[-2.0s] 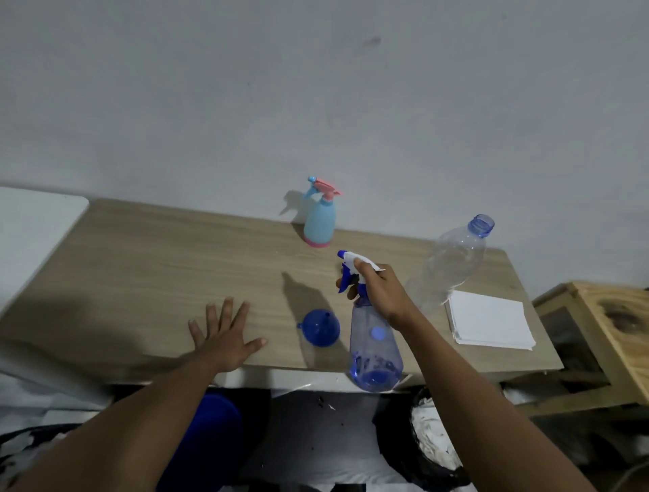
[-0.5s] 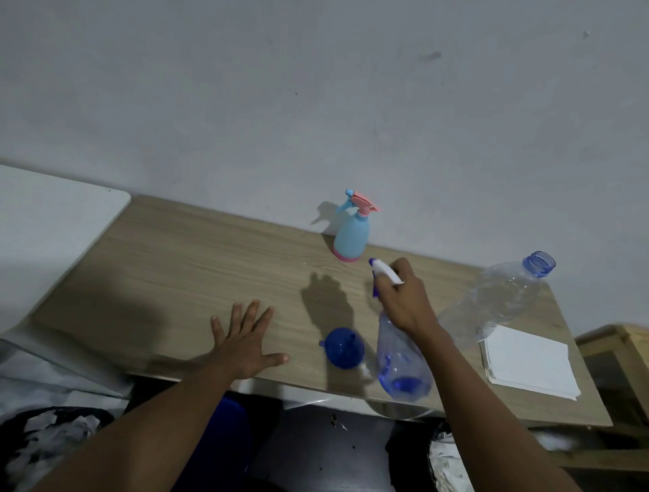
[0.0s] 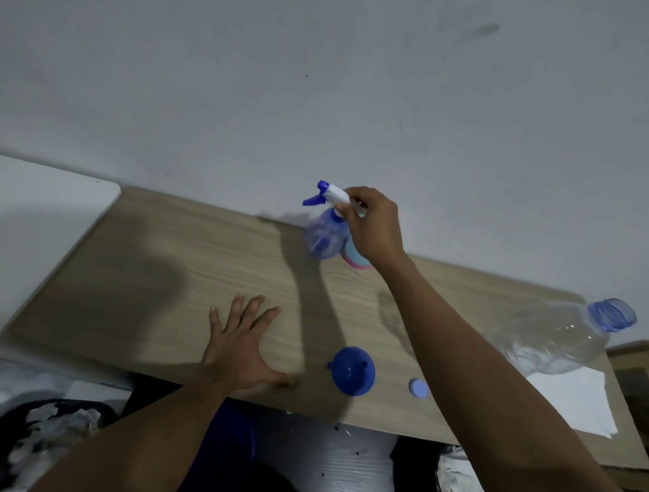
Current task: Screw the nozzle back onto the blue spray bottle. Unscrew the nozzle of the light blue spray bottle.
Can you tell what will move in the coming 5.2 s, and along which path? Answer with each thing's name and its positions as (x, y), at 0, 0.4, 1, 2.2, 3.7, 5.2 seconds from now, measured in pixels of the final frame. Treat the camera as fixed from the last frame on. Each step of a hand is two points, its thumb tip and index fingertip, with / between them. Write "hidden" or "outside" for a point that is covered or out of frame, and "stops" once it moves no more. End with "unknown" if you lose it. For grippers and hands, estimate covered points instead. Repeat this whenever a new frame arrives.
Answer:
translucent blue spray bottle: (327, 231) (313, 227) stops
light blue spray bottle: (355, 256) (355, 256) (355, 256) (379, 314) (431, 412) (342, 350)
pink and blue spray nozzle: (380, 208) (380, 208) (380, 208) (401, 232) (546, 309) (575, 189)
left hand: (296, 381)/(276, 301) (293, 378)/(274, 302) (290, 339)/(277, 307) (373, 346)/(369, 278) (442, 468)/(430, 333) (351, 385)/(339, 306)
right hand: (344, 204)/(340, 200) (323, 188)/(323, 185) (416, 220)/(418, 215) (417, 240)/(410, 258) (490, 310)/(488, 285) (527, 216)/(536, 196)

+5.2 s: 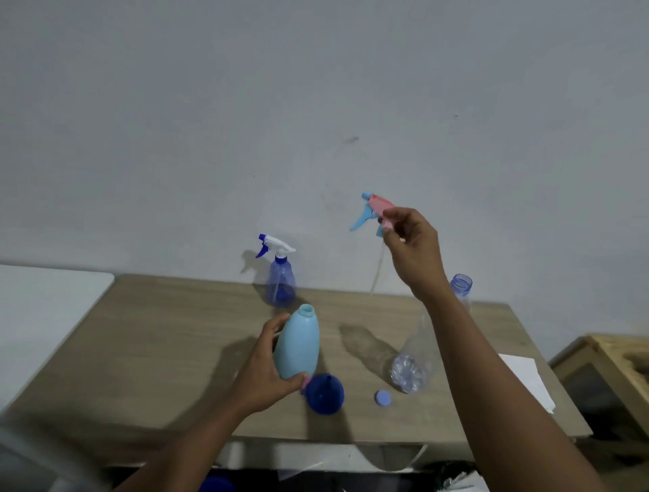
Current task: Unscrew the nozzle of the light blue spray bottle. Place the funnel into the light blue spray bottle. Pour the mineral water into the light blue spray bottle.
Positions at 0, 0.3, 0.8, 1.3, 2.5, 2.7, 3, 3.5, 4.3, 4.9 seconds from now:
light blue spray bottle: (297, 347) (278, 378) (280, 379) (282, 379) (287, 382) (285, 383) (284, 389) (286, 388) (294, 387) (300, 393)
pink and blue spray nozzle: (378, 207) (357, 318) (352, 335) stops
blue funnel: (324, 394) (324, 394) (324, 394) (324, 391) (319, 361) (310, 361) (298, 357) (289, 352) (299, 350) (299, 350)
clear plastic water bottle: (426, 343) (426, 343) (426, 343) (426, 343) (426, 343) (426, 343) (426, 343) (426, 343) (426, 343) (435, 325)
left hand: (310, 376)/(291, 316) (289, 401)/(275, 354) (284, 402)/(275, 358) (287, 401)/(278, 356) (294, 405)/(283, 358) (291, 405)/(281, 359) (291, 403)/(283, 360) (291, 406)/(285, 357) (294, 408)/(285, 363) (311, 384)/(276, 329)
right hand: (386, 230)/(385, 218) (363, 325)/(366, 314) (362, 343)/(371, 326) (320, 416)/(330, 369) (318, 319)/(320, 347) (305, 318)/(311, 349) (299, 325)/(310, 355) (303, 337)/(303, 325) (392, 379)/(393, 376) (413, 326)/(458, 298)

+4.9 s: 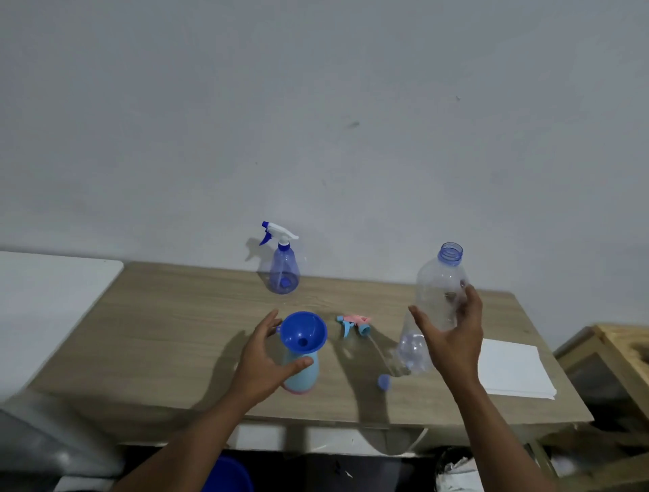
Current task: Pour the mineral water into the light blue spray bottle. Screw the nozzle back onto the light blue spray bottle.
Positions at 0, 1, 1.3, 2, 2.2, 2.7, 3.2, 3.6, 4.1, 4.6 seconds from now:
blue funnel: (303, 333) (305, 331) (303, 331) (303, 334) (303, 334) (302, 334) (303, 333) (328, 311) (351, 358) (343, 374)
clear plastic water bottle: (434, 307) (443, 336) (444, 334) (435, 321) (442, 325) (443, 319) stops
left hand: (312, 363)/(279, 312) (319, 360)/(301, 314) (315, 361)/(300, 319) (316, 363)/(296, 316) (316, 362)/(297, 315) (316, 365)/(285, 302) (297, 372)/(290, 343) (298, 369)/(293, 342) (296, 364)/(295, 339) (297, 369)/(292, 336)
right hand: (412, 309)/(458, 282) (380, 350)/(360, 292) (378, 350)/(358, 292) (418, 326)/(454, 293) (427, 327)/(460, 302) (424, 334)/(464, 321) (330, 317)/(322, 326) (346, 315)/(342, 321) (363, 374)/(361, 379) (370, 343)/(364, 344)

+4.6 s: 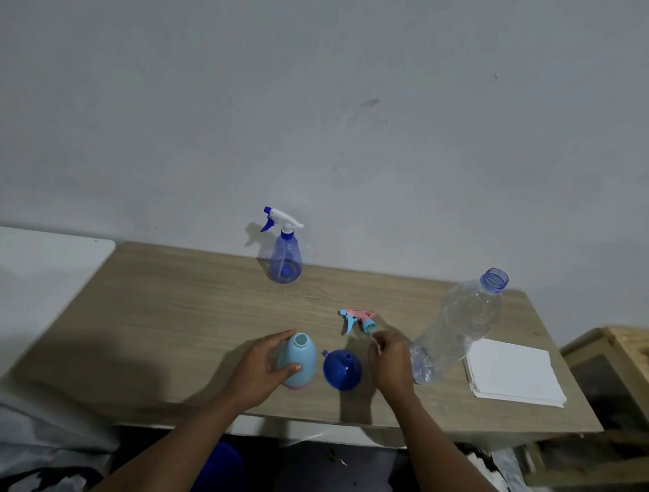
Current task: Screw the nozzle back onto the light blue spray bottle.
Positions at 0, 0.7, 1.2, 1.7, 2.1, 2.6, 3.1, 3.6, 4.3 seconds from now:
light blue spray bottle: (297, 361) (298, 358) (298, 359) (294, 362) (294, 362) (310, 362) (341, 356) (343, 364) (349, 344)
pink and blue spray nozzle: (358, 317) (364, 257) (315, 266) (294, 321) (297, 325) (317, 285) (345, 254) (363, 254) (388, 237)
left hand: (297, 369)/(292, 332) (300, 367)/(296, 332) (296, 369)/(293, 334) (297, 368)/(293, 333) (301, 383)/(298, 342) (318, 369)/(310, 324) (336, 376)/(331, 313) (350, 389)/(336, 308) (354, 365)/(344, 286)
right hand: (376, 343)/(369, 343) (366, 272)/(373, 261) (314, 287)/(328, 262) (299, 338)/(306, 315) (301, 342)/(309, 319) (326, 305)/(329, 289) (359, 279)/(348, 269) (364, 288)/(357, 266) (389, 271)/(372, 251)

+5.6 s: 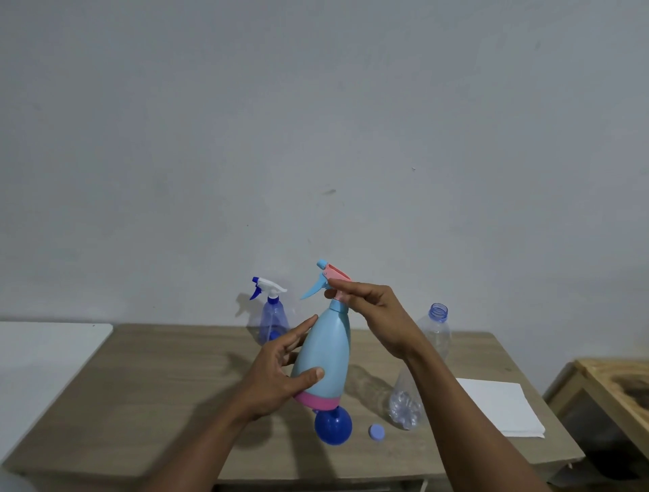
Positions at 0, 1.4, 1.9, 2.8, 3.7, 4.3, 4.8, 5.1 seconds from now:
light blue spray bottle: (322, 358) (324, 368) (329, 358) (326, 361) (383, 488) (346, 377) (311, 321) (304, 323)
pink and blue spray nozzle: (334, 276) (338, 284) (338, 278) (331, 282) (347, 397) (341, 316) (308, 287) (301, 289)
left hand: (327, 370)/(316, 317) (328, 380)/(320, 326) (326, 371)/(316, 319) (328, 377)/(317, 324) (272, 457)/(229, 414) (276, 441)/(237, 398) (278, 439)/(238, 400) (277, 441)/(239, 405)
right hand: (339, 296)/(329, 282) (339, 314)/(332, 290) (337, 302)/(330, 280) (335, 304)/(339, 270) (332, 388)/(334, 417) (343, 318)/(347, 329) (310, 292)/(311, 293) (305, 297)/(303, 293)

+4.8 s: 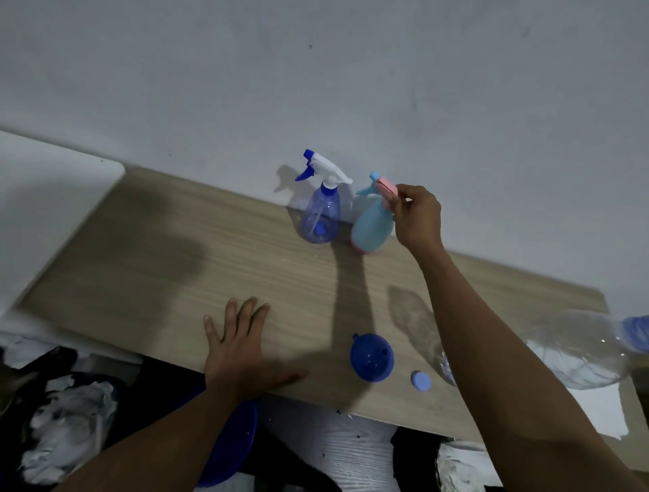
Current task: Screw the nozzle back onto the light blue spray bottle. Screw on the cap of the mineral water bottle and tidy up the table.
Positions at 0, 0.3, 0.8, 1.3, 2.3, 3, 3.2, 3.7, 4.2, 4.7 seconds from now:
pink and blue spray nozzle: (385, 187) (372, 186) (376, 191) stops
clear plastic water bottle: (568, 350) (568, 350) (568, 350) (568, 350) (611, 412) (620, 419) (618, 415) (619, 415) (630, 427) (631, 427)
small blue bottle cap: (421, 380) (421, 380) (421, 380) (469, 369) outside outside outside outside outside outside
left hand: (306, 372)/(266, 305) (305, 373)/(266, 310) (307, 373)/(266, 304) (344, 399)/(307, 343) (605, 373)/(617, 318) (612, 376)/(615, 317) (608, 370)/(615, 319) (611, 375)/(608, 318) (619, 384)/(619, 328) (618, 382)/(618, 331)
right hand: (386, 194)/(385, 195) (375, 198)/(373, 190) (413, 279)/(423, 259) (429, 412)/(421, 391) outside outside outside outside outside outside

